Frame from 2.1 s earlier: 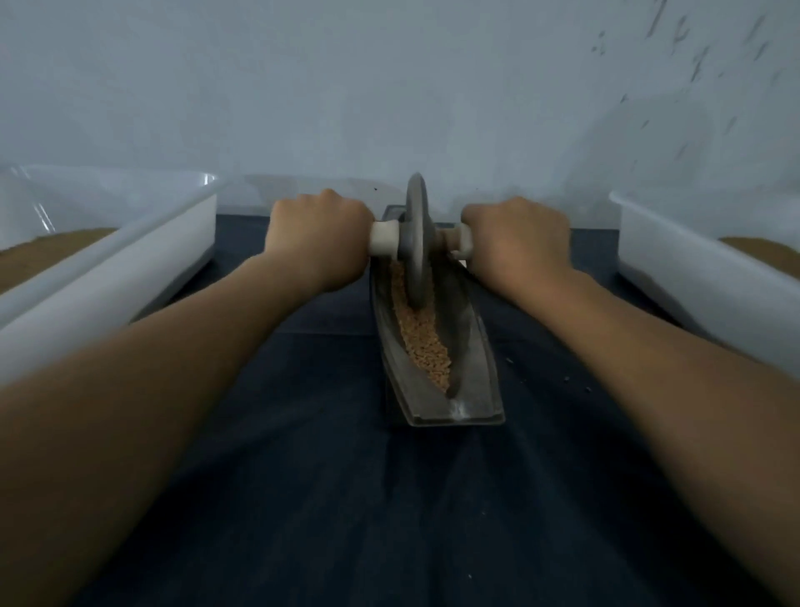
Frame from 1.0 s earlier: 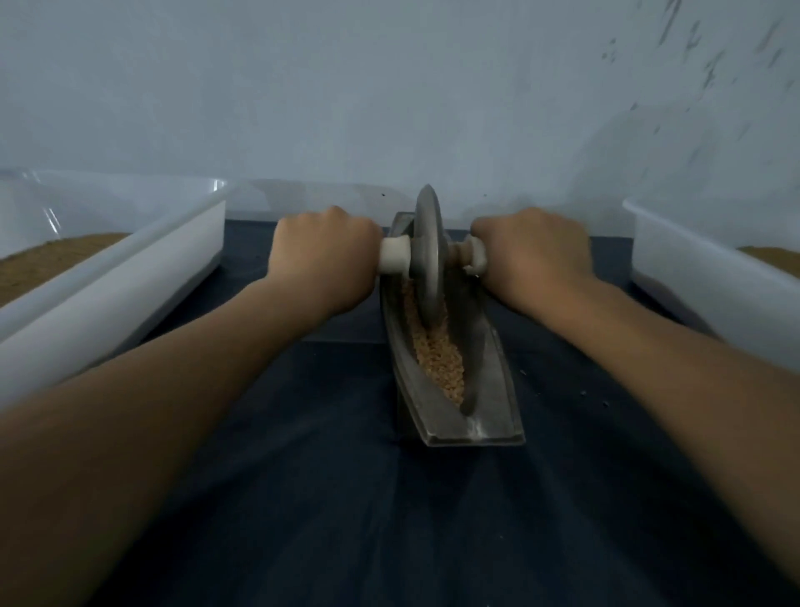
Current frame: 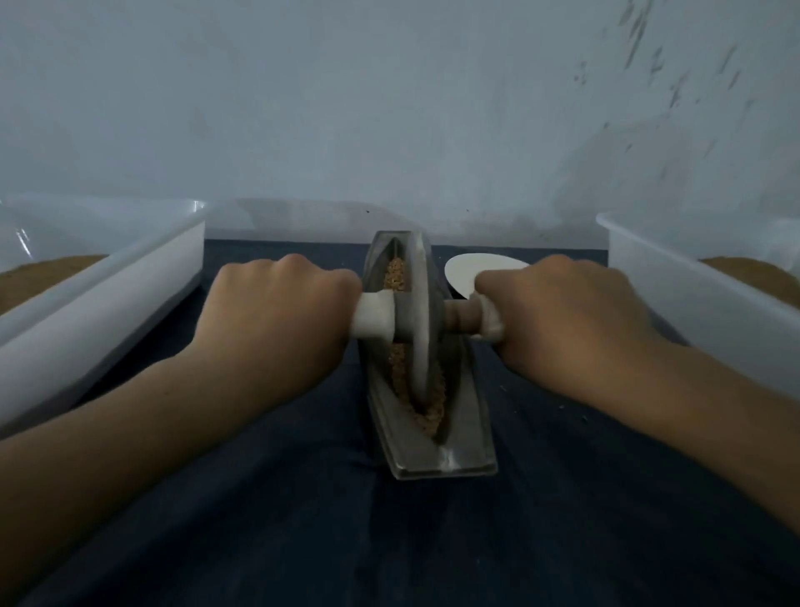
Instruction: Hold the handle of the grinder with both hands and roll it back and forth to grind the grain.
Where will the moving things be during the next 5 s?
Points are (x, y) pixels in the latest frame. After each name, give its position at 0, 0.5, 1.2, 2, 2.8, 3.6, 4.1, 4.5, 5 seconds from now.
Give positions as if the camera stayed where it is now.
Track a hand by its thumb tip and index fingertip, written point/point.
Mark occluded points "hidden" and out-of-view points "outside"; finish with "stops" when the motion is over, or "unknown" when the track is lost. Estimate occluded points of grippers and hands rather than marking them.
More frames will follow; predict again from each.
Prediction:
metal grinding wheel with white handles: (420, 317) (405, 319) (404, 287) (394, 269) (424, 307) (412, 254) (405, 261) (409, 302) (421, 310)
left hand: (315, 322)/(316, 312) (318, 345)/(313, 331) (328, 296)/(323, 301) (332, 277)/(330, 278) (320, 306)/(316, 299) (335, 247)/(338, 241) (337, 261)/(332, 259) (313, 312)/(311, 314) (309, 320)/(309, 315)
right hand: (512, 337)/(515, 309) (504, 311)/(499, 297) (479, 290)/(484, 284) (456, 265)/(458, 261) (505, 321)/(507, 307) (466, 268)/(467, 268) (469, 265)/(464, 259) (494, 311)/(493, 299) (511, 328)/(513, 310)

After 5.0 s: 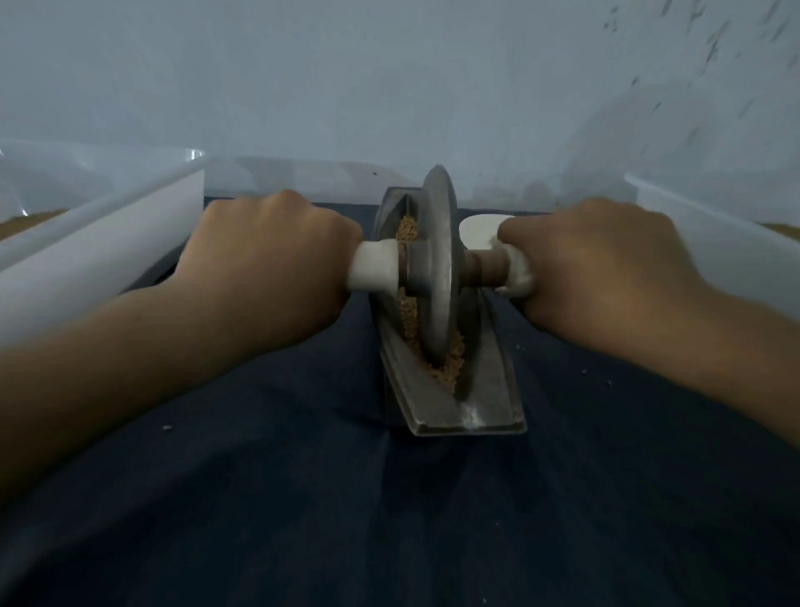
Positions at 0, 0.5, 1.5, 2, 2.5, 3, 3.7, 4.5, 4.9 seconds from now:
metal grinding wheel with white handles: (436, 267) (431, 269) (430, 251) (412, 229) (407, 225) (404, 216) (420, 253) (419, 225) (413, 265)
left hand: (316, 277)/(316, 269) (321, 276)/(319, 274) (336, 248)/(336, 243) (343, 230)/(338, 228) (340, 231)/(333, 232) (342, 226)/(337, 224) (324, 258)/(318, 257) (335, 229)/(333, 224) (316, 279)/(309, 274)
right hand: (531, 288)/(536, 268) (528, 284)/(530, 268) (505, 266)/(514, 256) (489, 231)/(483, 222) (482, 231)/(477, 219) (470, 214)/(471, 204) (505, 265)/(510, 254) (488, 239)/(488, 232) (515, 260)/(517, 251)

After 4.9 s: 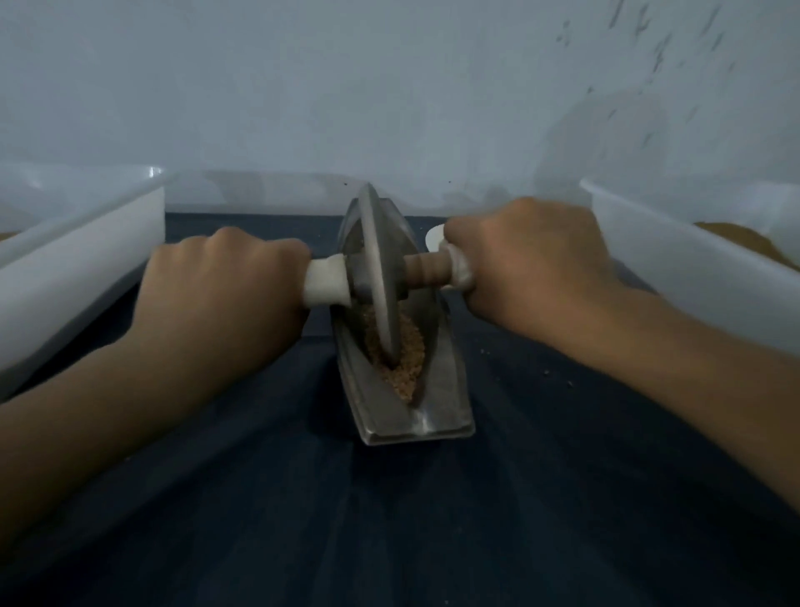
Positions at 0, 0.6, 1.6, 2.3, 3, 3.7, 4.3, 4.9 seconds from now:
metal grinding wheel with white handles: (379, 275) (390, 270) (392, 273) (386, 262) (378, 223) (380, 245) (391, 264) (389, 272)
left hand: (282, 293)/(273, 290) (276, 285)/(276, 282) (278, 288)/(278, 287) (288, 278)/(283, 279) (310, 226)/(305, 229) (308, 247)/(303, 251) (304, 269)/(296, 260) (289, 282)/(280, 278)
right hand: (478, 267)/(479, 258) (469, 263)/(477, 264) (482, 288)/(485, 274) (469, 265)/(472, 258) (438, 220)/(435, 213) (445, 246)/(440, 239) (458, 267)/(463, 256) (475, 280)/(477, 262)

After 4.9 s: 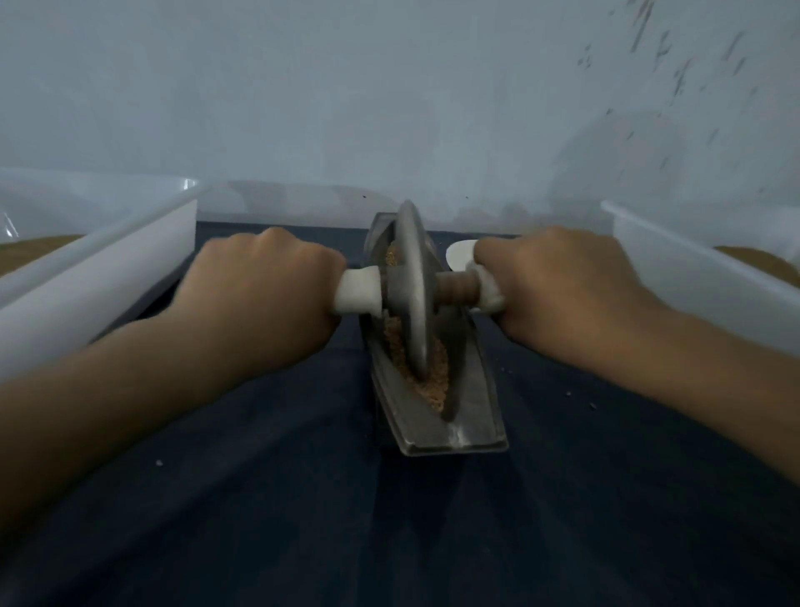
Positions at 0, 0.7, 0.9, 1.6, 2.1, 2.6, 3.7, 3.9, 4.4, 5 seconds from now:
metal grinding wheel with white handles: (414, 289) (409, 262) (402, 252) (420, 288) (419, 284) (414, 263) (413, 278) (426, 291) (426, 299) (398, 255)
left hand: (317, 295)/(309, 292) (327, 267)/(322, 270) (335, 253)/(329, 256) (324, 289)/(324, 285) (321, 288)/(322, 280) (333, 256)/(337, 251) (327, 279)/(322, 273) (309, 294)/(312, 284) (306, 304)/(306, 293) (318, 267)/(314, 272)
right hand: (498, 299)/(501, 281) (481, 271)/(481, 262) (473, 258)/(470, 248) (498, 301)/(497, 285) (497, 297)/(504, 286) (478, 270)/(476, 263) (490, 288)/(495, 280) (503, 303)/(509, 291) (518, 324)/(525, 300) (455, 253)/(458, 244)

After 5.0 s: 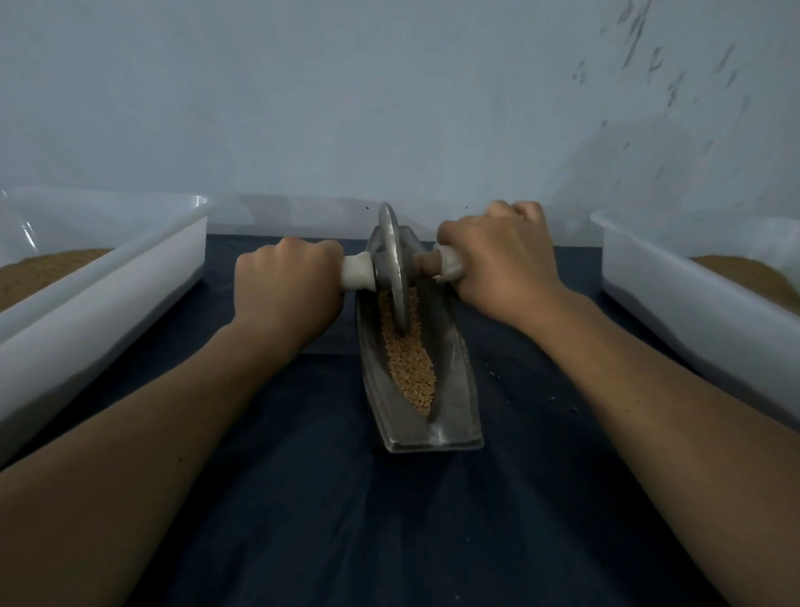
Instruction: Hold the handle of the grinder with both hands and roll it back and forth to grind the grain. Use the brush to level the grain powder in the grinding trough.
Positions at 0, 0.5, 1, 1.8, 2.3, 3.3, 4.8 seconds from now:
metal grinding wheel with white handles: (394, 268) (339, 223) (264, 201) (266, 199) (257, 196) (263, 197) (272, 199)
orange-handled brush: hidden (524, 310) (517, 284) (423, 199) (418, 221) (406, 235) hidden
left hand: (319, 279)/(314, 284) (317, 275)/(308, 279) (286, 268)/(278, 269) (292, 265)/(279, 266) (287, 262)/(275, 267) (291, 264)/(277, 266) (293, 266)/(281, 265)
right hand: (447, 266)/(450, 257) (530, 237)/(538, 241) (520, 294)/(539, 299) (435, 196)/(432, 189) (427, 220)/(422, 213) (406, 224)/(401, 230) unknown

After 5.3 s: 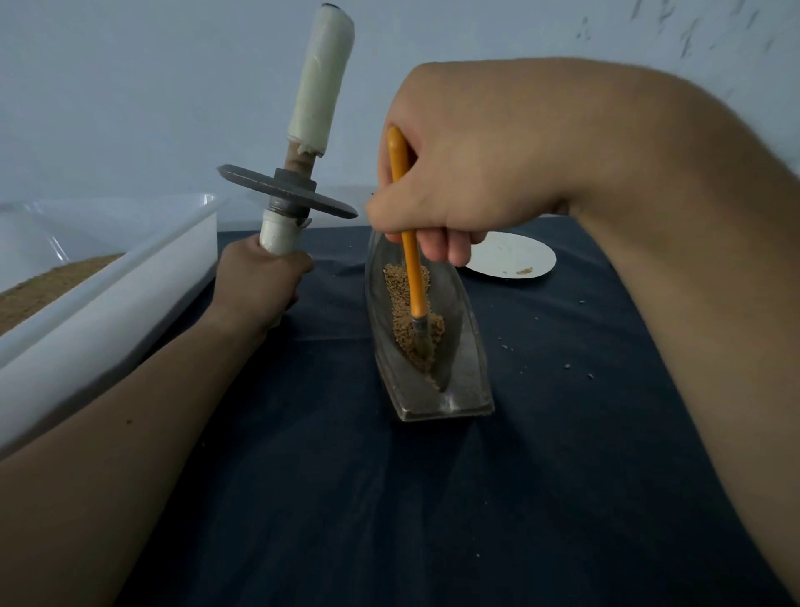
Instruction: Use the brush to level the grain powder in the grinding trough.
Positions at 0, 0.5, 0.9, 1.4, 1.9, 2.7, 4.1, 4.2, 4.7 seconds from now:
orange-handled brush: hidden (418, 252) (416, 239) (414, 239) (407, 216) (418, 218) (417, 214) (418, 204) (545, 230)

